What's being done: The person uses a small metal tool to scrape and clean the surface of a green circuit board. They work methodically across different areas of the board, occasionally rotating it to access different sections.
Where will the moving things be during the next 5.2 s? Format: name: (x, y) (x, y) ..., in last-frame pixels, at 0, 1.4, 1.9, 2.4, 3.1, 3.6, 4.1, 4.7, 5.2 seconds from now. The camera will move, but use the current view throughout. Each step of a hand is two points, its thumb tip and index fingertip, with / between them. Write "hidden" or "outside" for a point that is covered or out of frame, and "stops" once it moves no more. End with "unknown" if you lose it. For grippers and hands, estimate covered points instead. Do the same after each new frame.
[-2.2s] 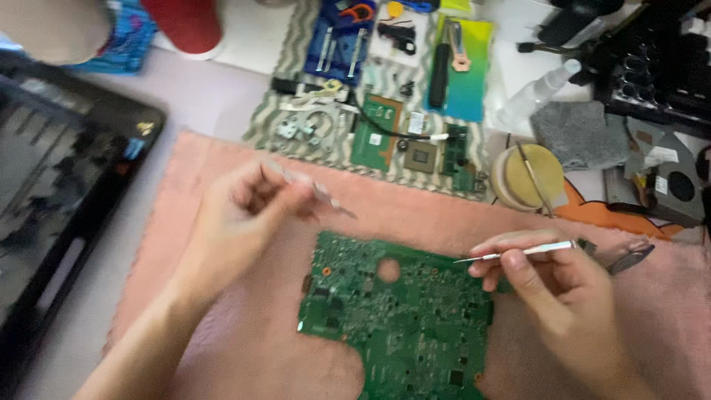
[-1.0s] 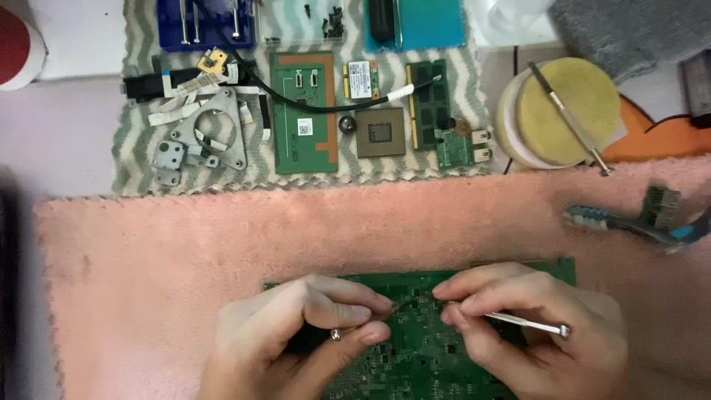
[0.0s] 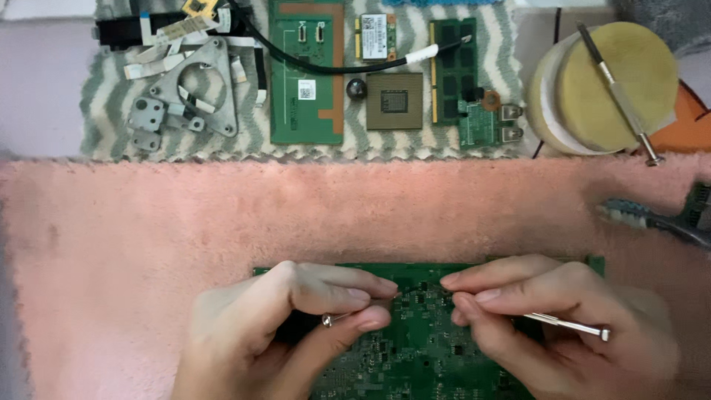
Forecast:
small silver precision screwdriver: (539, 317) (543, 323) (542, 325) (528, 314) (525, 318) (530, 319) (528, 322) (529, 324) (556, 311)
left hand: (382, 314)/(361, 314) (386, 314)/(361, 314) (384, 315)/(362, 314) (371, 327)/(353, 316) (371, 328)/(343, 319) (369, 323)/(340, 321) (371, 323)/(343, 321) (371, 327)/(340, 321) (367, 324)/(352, 319)
right hand: (469, 310)/(476, 295) (464, 325)/(473, 302) (473, 329)/(473, 297) (446, 303)/(459, 291) (449, 307)/(459, 300) (460, 310)/(459, 298) (453, 305)/(460, 302) (459, 315)/(456, 305) (479, 303)/(488, 287)

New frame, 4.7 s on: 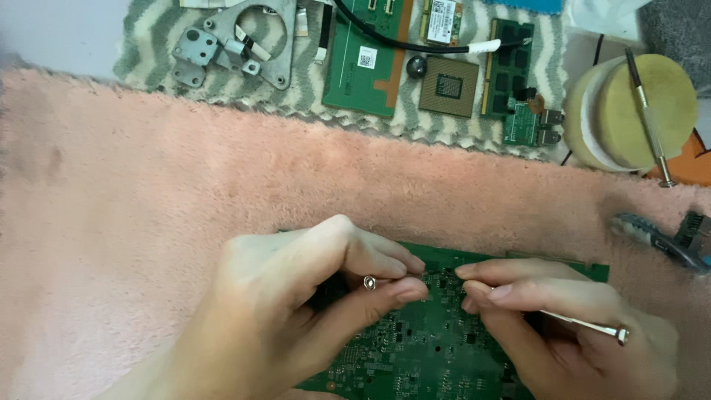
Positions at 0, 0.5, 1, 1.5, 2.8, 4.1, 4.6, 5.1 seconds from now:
small silver precision screwdriver: (384, 281) (381, 282) (385, 278) (386, 279) (392, 289) (396, 286) (397, 285) (401, 291)
small silver precision screwdriver: (550, 313) (577, 303) (573, 288) (563, 287) (569, 301) (563, 311) (563, 311) (577, 298)
left hand: (414, 293)/(383, 283) (409, 290)/(393, 284) (413, 291)/(398, 282) (414, 292)/(396, 283) (424, 303)/(402, 291) (417, 291)/(414, 284) (420, 292)/(417, 285) (433, 296)/(415, 295)
right hand: (477, 302)/(479, 290) (499, 291)/(512, 276) (494, 263)/(516, 271) (480, 260)/(504, 272) (480, 280)/(511, 284) (476, 295)/(501, 289) (478, 299)/(502, 290) (498, 272)/(517, 289)

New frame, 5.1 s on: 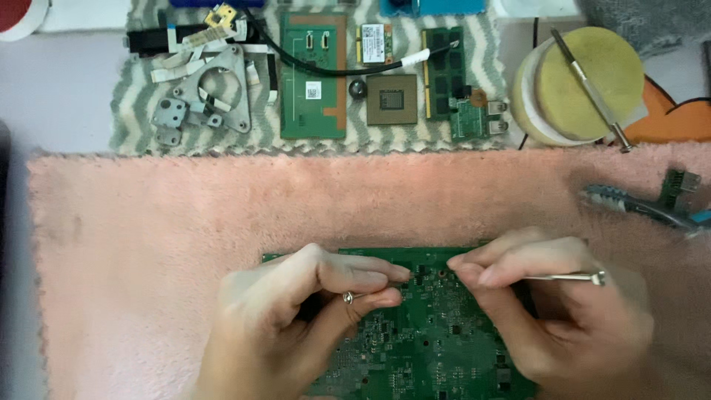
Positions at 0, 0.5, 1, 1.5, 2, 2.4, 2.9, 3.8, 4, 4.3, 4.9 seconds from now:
small silver precision screwdriver: (362, 294) (363, 294) (365, 298) (349, 288) (354, 297) (343, 297) (359, 255) (370, 255) (367, 255) (365, 257) (344, 271)
small silver precision screwdriver: (538, 278) (525, 280) (527, 281) (534, 276) (521, 286) (498, 297) (481, 235) (487, 236) (489, 238) (490, 244) (506, 248)
left hand: (392, 295)/(376, 296) (391, 296)/(374, 295) (395, 301)/(381, 296) (372, 284)/(359, 299) (379, 298)/(369, 296) (369, 294)/(356, 303) (388, 264)/(376, 271) (392, 268)/(373, 280) (392, 266)/(375, 278) (392, 268)/(367, 281) (361, 269)/(354, 280)
right hand: (464, 263)/(482, 277) (456, 276)/(470, 279) (454, 275)/(470, 276) (465, 271)/(478, 272) (449, 285)/(464, 275) (444, 283)/(447, 308) (438, 249)/(452, 264) (438, 258)/(452, 270) (438, 260)/(456, 272) (445, 259)/(454, 274) (451, 264)/(468, 263)

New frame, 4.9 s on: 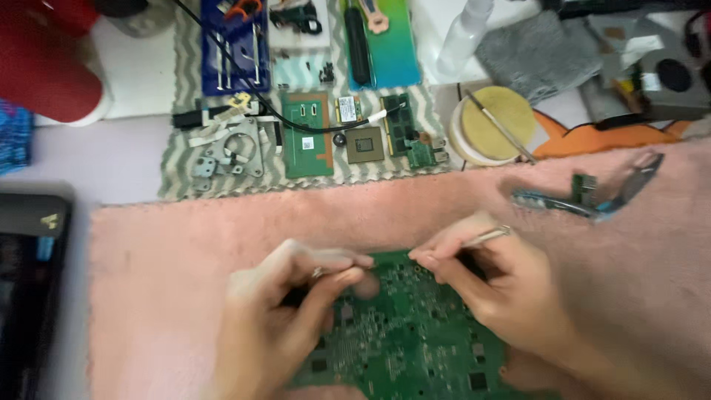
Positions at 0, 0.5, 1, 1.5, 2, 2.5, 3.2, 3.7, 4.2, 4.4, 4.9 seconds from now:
small silver precision screwdriver: (334, 272) (337, 282) (342, 286) (340, 290) (345, 293) (348, 293) (330, 283) (342, 294) (349, 292) (325, 280) (326, 287)
small silver precision screwdriver: (469, 243) (476, 261) (477, 272) (479, 269) (474, 272) (478, 272) (489, 269) (485, 275) (481, 279) (490, 269) (485, 279)
left hand: (349, 270)/(343, 280) (358, 270)/(352, 280) (365, 281)/(357, 282) (365, 283)/(358, 284) (370, 285)/(360, 291) (372, 288)/(364, 288) (348, 284)/(339, 283) (368, 286)/(360, 287) (373, 302)/(369, 295) (348, 277)/(338, 274) (343, 286)/(342, 283)
right hand: (427, 263)/(439, 260) (422, 277)/(438, 258) (423, 281)/(438, 271) (430, 278)/(438, 268) (422, 283)/(429, 272) (423, 281)/(435, 271) (433, 273)/(450, 270) (429, 279)/(441, 272) (423, 283)/(437, 279) (435, 282)/(448, 271) (447, 297)/(449, 288)

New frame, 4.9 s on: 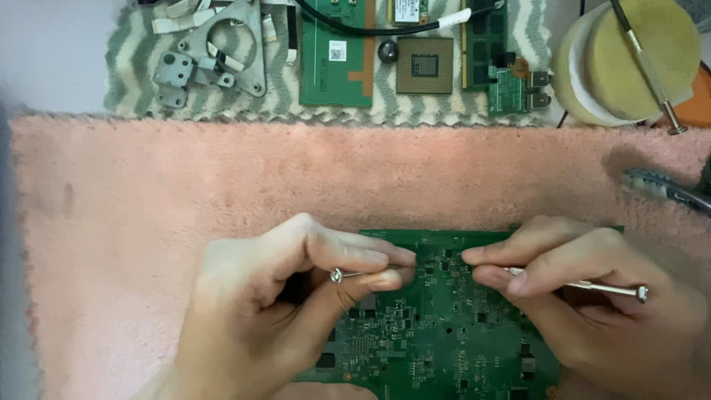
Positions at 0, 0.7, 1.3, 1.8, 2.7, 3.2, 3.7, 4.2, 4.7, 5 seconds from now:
small silver precision screwdriver: (359, 273) (371, 283) (369, 281) (367, 282) (367, 277) stops
small silver precision screwdriver: (561, 281) (561, 284) (560, 290) (562, 290) (551, 283) (549, 301) (553, 297) (546, 303) (549, 297) (548, 295)
left hand: (383, 276)/(381, 272) (396, 290)/(386, 279) (396, 290)/(383, 280) (396, 290)/(383, 280) (384, 278)/(374, 279) (375, 276)/(363, 280) (380, 279)/(370, 279) (381, 276)/(371, 276) (386, 281)/(372, 279) (382, 278)/(365, 281)
right hand: (498, 293)/(510, 285) (481, 284)/(505, 273) (475, 290)/(505, 284) (477, 285)/(502, 280) (472, 281)/(497, 274) (462, 281)/(495, 287) (464, 274)/(497, 280) (457, 282)/(487, 284) stops

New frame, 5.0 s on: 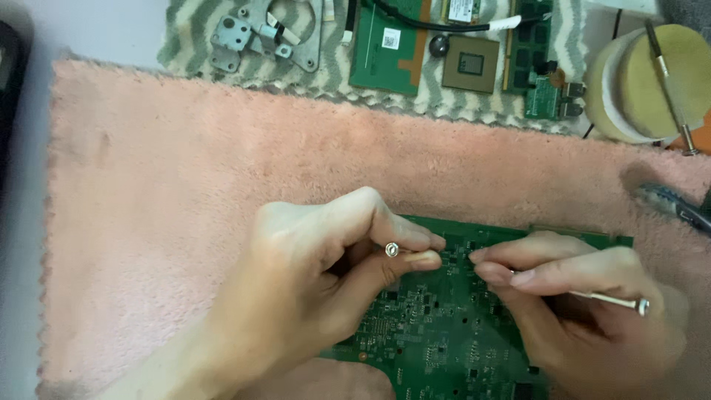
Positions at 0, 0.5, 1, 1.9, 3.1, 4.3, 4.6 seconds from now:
small silver precision screwdriver: (570, 291) (562, 280) (564, 279) (566, 277) (558, 283) stops
left hand: (424, 257)/(408, 257) (423, 257)/(412, 252) (422, 255)/(413, 249) (429, 256)/(426, 253) (419, 255)/(415, 252) stops
right hand: (480, 270)/(509, 275) (484, 276)/(515, 266) (485, 268)/(516, 264) (481, 273)/(511, 257) (478, 272)/(507, 269) (483, 276)/(512, 266) (481, 275)/(508, 271)

